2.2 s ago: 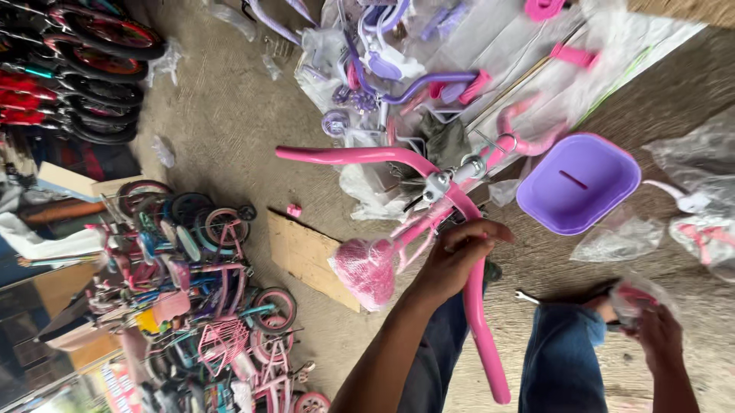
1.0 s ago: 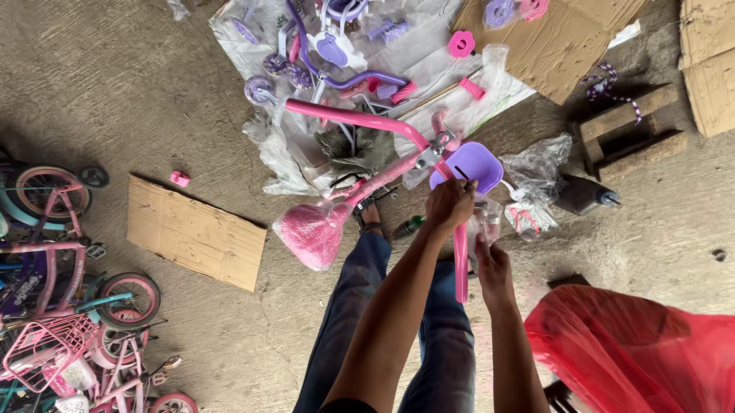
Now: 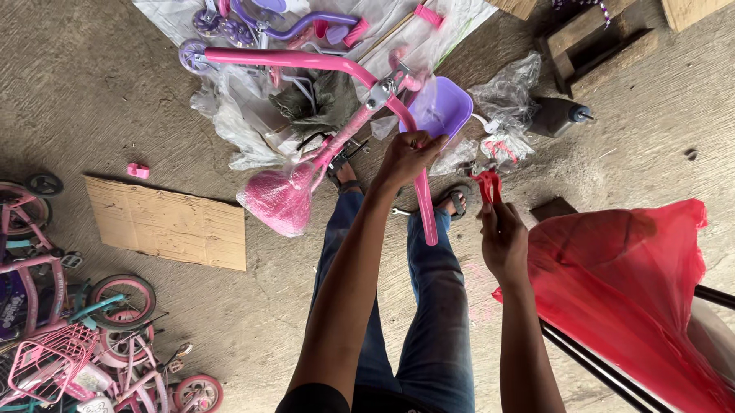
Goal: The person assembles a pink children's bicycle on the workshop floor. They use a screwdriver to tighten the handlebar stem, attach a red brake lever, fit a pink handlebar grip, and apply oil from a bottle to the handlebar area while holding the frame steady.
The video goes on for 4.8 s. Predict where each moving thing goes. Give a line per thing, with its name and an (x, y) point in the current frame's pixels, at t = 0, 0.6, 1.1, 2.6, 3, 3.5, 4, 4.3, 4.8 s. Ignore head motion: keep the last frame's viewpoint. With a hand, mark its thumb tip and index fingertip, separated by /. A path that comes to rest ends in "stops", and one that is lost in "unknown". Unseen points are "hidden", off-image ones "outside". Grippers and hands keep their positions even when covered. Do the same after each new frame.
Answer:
pink children's bicycle frame: (354, 124) (349, 126) (359, 124) (377, 143) (377, 144) (379, 146) (385, 175) (372, 198) (372, 198)
red brake lever: (494, 187) (523, 172) (513, 220) (589, 266) (601, 271) (622, 244) (595, 266) (630, 351) (612, 352)
red brake lever: (483, 187) (441, 171) (441, 179) hidden hidden hidden hidden hidden hidden
green-handled screwdriver: hidden hidden hidden (384, 217) (392, 217) (403, 207) (455, 254) (479, 360) (437, 410)
left hand: (459, 127)/(433, 149) (451, 136)/(442, 147) (453, 145)/(439, 151) (464, 222)/(462, 207) (478, 210)/(470, 202) (479, 221)/(475, 215) (491, 238)/(492, 225) (595, 367)/(574, 302) (579, 400)/(613, 373)
right hand: (488, 208)/(482, 217) (506, 202)/(532, 176) (508, 230)/(510, 225) (575, 272)/(594, 258) (582, 272)/(601, 259) (607, 245)/(624, 236) (573, 269)/(586, 251) (574, 324)/(617, 310) (615, 310)/(597, 286)

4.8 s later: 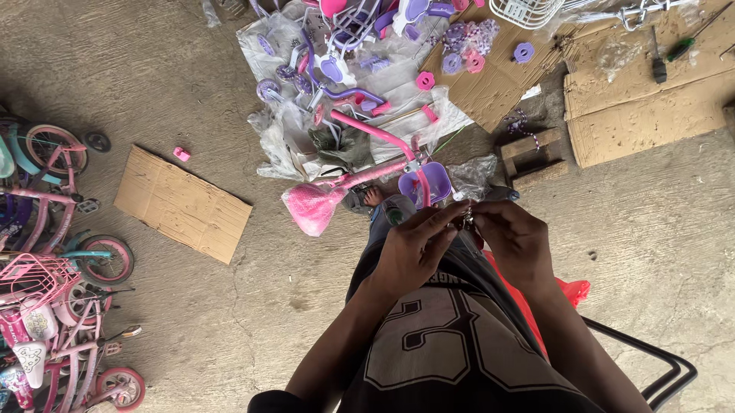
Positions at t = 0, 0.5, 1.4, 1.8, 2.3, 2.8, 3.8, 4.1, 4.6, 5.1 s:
pink children's bicycle frame: (377, 172) (377, 172) (377, 172) (377, 172) (377, 172) (377, 172) (381, 163) (380, 161) (377, 158) (376, 155)
red brake lever: (472, 224) (466, 224) (461, 228) (457, 228) (442, 220) (453, 223) (458, 246) (433, 253) (427, 241) (422, 232)
green-handled screwdriver: (395, 215) hidden hidden hidden hidden (457, 256) hidden hidden hidden (418, 171)
left hand: (453, 232)/(463, 201) (457, 231)/(465, 213) (441, 232)/(450, 217) (438, 226)/(447, 209) (432, 223)/(439, 207) (435, 224)/(437, 202) (440, 219)/(432, 215) (432, 218)/(427, 217) (429, 213)/(427, 214) (429, 204)/(426, 215)
right hand: (481, 220)/(475, 209) (478, 232)/(471, 221) (464, 266)/(469, 224) (451, 282)/(457, 221) (452, 265)/(459, 220) (444, 251)/(457, 218) (449, 271)/(454, 278) (425, 280)/(429, 285) (415, 266)/(415, 270) (418, 254)/(415, 251)

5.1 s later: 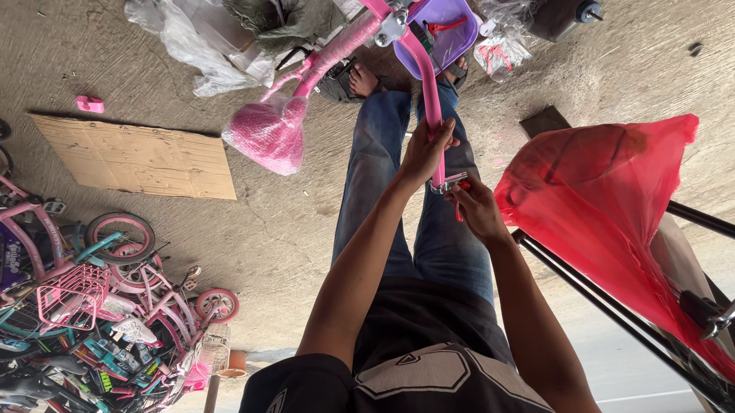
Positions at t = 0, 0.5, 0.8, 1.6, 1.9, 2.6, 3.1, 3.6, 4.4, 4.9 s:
pink children's bicycle frame: (347, 41) (348, 40) (349, 40) (353, 38) (352, 34) (372, 38) (370, 43) (372, 51) (353, 64) (353, 64)
red brake lever: (461, 193) (455, 190) (460, 185) (470, 151) (476, 172) stops
red brake lever: (444, 26) (444, 26) (444, 26) (444, 26) (444, 26) (438, 44) (506, 46) (515, 59) (491, 89) (485, 103)
left hand: (457, 112)/(453, 123) (457, 113)/(452, 123) (461, 117)/(460, 119) (460, 128)/(458, 124) (456, 137)/(450, 141) (478, 205)/(471, 197) (487, 174)/(477, 179) (497, 167)/(488, 168) (482, 135)/(461, 117) (449, 127)/(439, 109)
right hand: (452, 180)/(447, 176) (445, 184)/(444, 177) (450, 180)/(448, 173) (459, 157)/(463, 154) (498, 84)/(485, 86) (442, 38)/(443, 29) (494, 53)/(496, 48) (505, 68)/(504, 65) (488, 95)/(482, 87) (489, 114)/(483, 113)

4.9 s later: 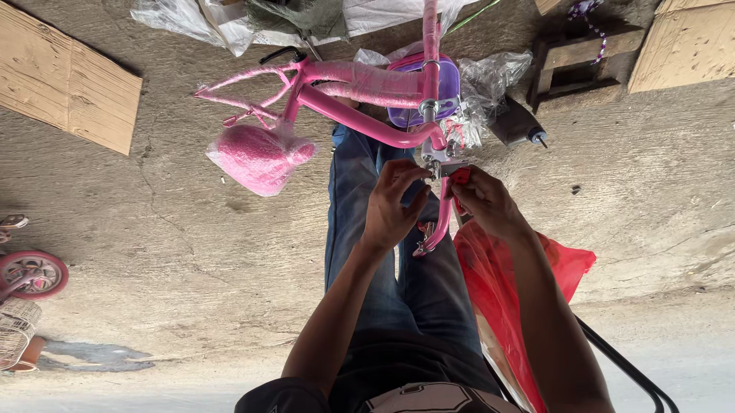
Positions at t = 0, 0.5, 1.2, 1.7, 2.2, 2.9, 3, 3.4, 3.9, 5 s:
pink children's bicycle frame: (377, 87) (377, 87) (377, 87) (377, 87) (377, 87) (377, 87) (377, 87) (377, 87) (363, 95) (384, 85)
red brake lever: (459, 179) (453, 179) (388, 105) (330, 49) (310, 22) (317, 29) (316, 33) (329, 51) (387, 93) (386, 101)
left hand: (427, 189)/(426, 170) (417, 183)/(415, 170) (363, 134)/(352, 96) (345, 110)/(328, 88) (311, 91)/(296, 71) (332, 105)/(297, 77) (330, 105)/(298, 81) (343, 115)/(322, 104) (381, 153)/(373, 127) (367, 131)/(378, 107)
right hand: (456, 187)/(450, 184) (451, 188)/(445, 185) (396, 84)/(378, 86) (356, 58)/(347, 57) (320, 31)/(320, 11) (325, 33)/(320, 9) (322, 36)/(313, 13) (346, 56)/(337, 43) (401, 101)/(389, 85) (392, 245)/(407, 214)

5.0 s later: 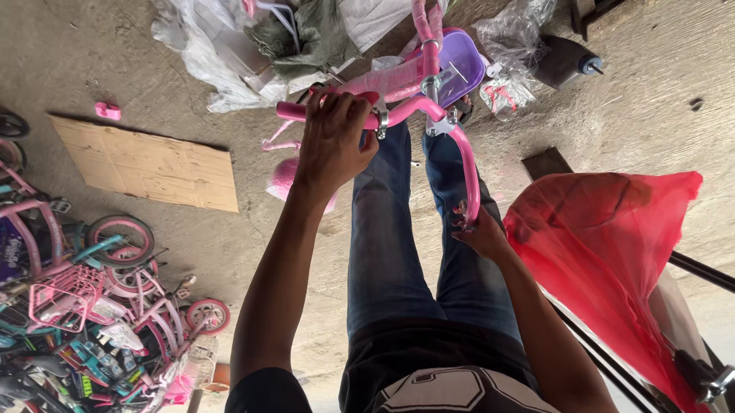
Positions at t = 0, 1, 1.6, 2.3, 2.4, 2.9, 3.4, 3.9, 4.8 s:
pink children's bicycle frame: (388, 85) (383, 79) (375, 61) (381, 85) (381, 84) (390, 80) (393, 82) (390, 78) (398, 74)
red brake lever: (462, 213) (459, 126) stops
red brake lever: (370, 101) (406, 75) stops
pink handlebar grip: outside outside outside outside (486, 16) (463, 78) (464, 74) (461, 72) (489, 66)
crumpled clear plastic bag: (512, 37) (512, 37) (512, 37) (512, 37) (512, 37) (512, 37) (511, 37) (538, 110) (587, 69)
left hand: (370, 132)/(368, 109) (391, 113)/(382, 92) (380, 111)/(365, 109) (343, 167)/(328, 133) (358, 160)/(347, 116) (445, 101)/(444, 75) (444, 99)/(439, 76) (445, 91)/(438, 70) (464, 85)/(473, 57)
right hand: (447, 230)/(456, 196) (451, 177)/(458, 163) (475, 0)/outside (468, 16)/(477, 8) (478, 46)/(490, 37) (475, 104)/(467, 82) (477, 67)/(502, 44) (513, 123)/(524, 127) (561, 72)/(605, 70)

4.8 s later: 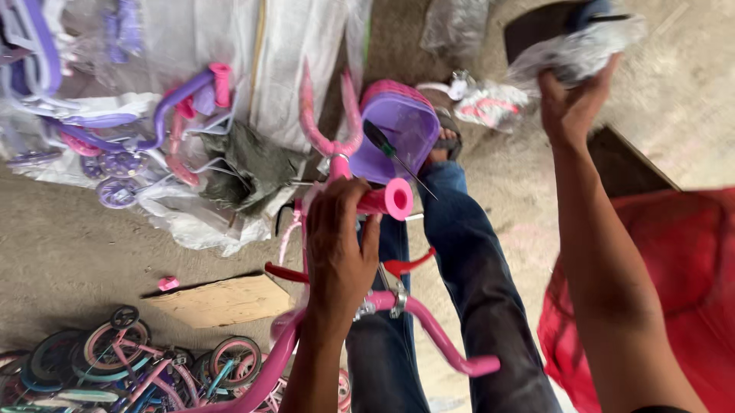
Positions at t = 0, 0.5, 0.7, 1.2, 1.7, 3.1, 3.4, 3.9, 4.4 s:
pink children's bicycle frame: (322, 201) (315, 212) stops
pink handlebar grip: (381, 201) (388, 205) (386, 204) (402, 206) (407, 225) (412, 231) (410, 242) (387, 253) (372, 216)
dark oil bottle with nozzle: (557, 40) (538, 160) (550, 165) (603, 170) (616, 181) (653, 176) (642, 171) (638, 157) (570, 197)
crumpled clear plastic bag: (572, 55) (527, 187) (515, 196) (523, 206) (518, 220) (508, 239) (501, 242) (545, 210) (547, 228)
left hand: (378, 213)/(364, 185) (392, 200)/(373, 178) (392, 197)/(374, 175) (417, 202)/(400, 169) (434, 209)/(416, 184) (455, 222)/(432, 183) (452, 221)/(439, 197) (428, 225)/(414, 199) (410, 206)/(385, 163)
right hand: (542, 62)/(613, 24) (558, 207)/(570, 113) (569, 214)/(554, 115) (610, 220)/(573, 123) (620, 201)/(571, 138) (629, 186)/(568, 150) (625, 189)/(566, 154) (672, 207)/(600, 131) (603, 248)/(599, 146)

